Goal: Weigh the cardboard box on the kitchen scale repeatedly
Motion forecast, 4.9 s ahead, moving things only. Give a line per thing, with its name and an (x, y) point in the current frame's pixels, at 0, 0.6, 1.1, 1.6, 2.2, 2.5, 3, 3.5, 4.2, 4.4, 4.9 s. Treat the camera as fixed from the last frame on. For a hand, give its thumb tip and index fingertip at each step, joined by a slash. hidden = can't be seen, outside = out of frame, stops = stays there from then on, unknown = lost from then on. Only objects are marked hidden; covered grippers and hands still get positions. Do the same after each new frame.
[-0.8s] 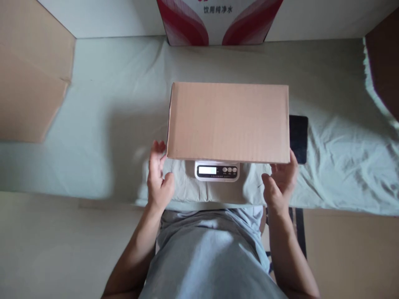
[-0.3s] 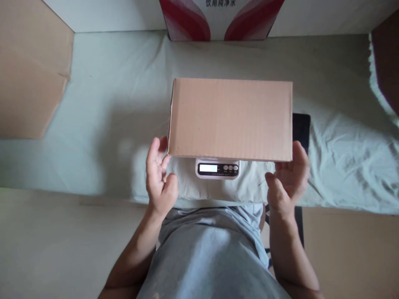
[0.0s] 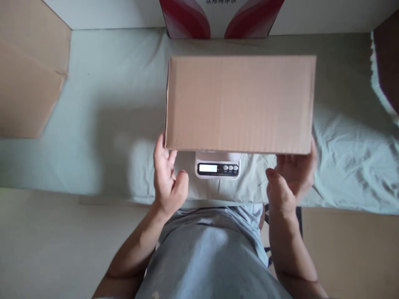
small brown cardboard box: (240, 105) (234, 66) (228, 78) (229, 79) (243, 97) (232, 127) (229, 125) (230, 125) (233, 114) (254, 58) (228, 75)
left hand: (188, 169)/(165, 133) (196, 114)/(174, 80) (190, 120)/(172, 93) (187, 124)/(177, 93) (183, 154)/(165, 116) (184, 171)/(173, 145) (177, 168)/(159, 141) (176, 169)/(163, 144) (186, 170)/(164, 136) (193, 139)/(163, 94) (192, 111)/(178, 86)
right hand: (274, 170)/(306, 134) (253, 122)/(280, 80) (255, 122)/(276, 95) (256, 122)/(275, 93) (269, 163)/(298, 130) (259, 175)/(277, 150) (263, 173)/(287, 147) (258, 169)/(273, 149) (270, 174)/(298, 141) (280, 150)/(328, 102) (257, 117)/(273, 87)

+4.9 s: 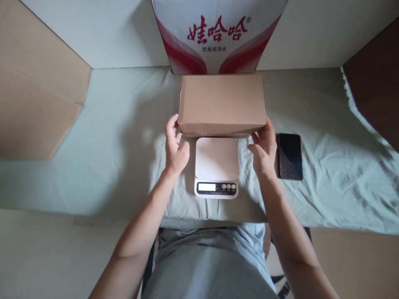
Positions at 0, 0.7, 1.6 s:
small brown cardboard box: (222, 105) (222, 106) (237, 77)
left hand: (191, 135)/(179, 115) (181, 148)/(175, 132) (187, 141)/(175, 107)
right hand: (248, 142)/(260, 116) (251, 148)/(264, 131) (260, 143)/(276, 115)

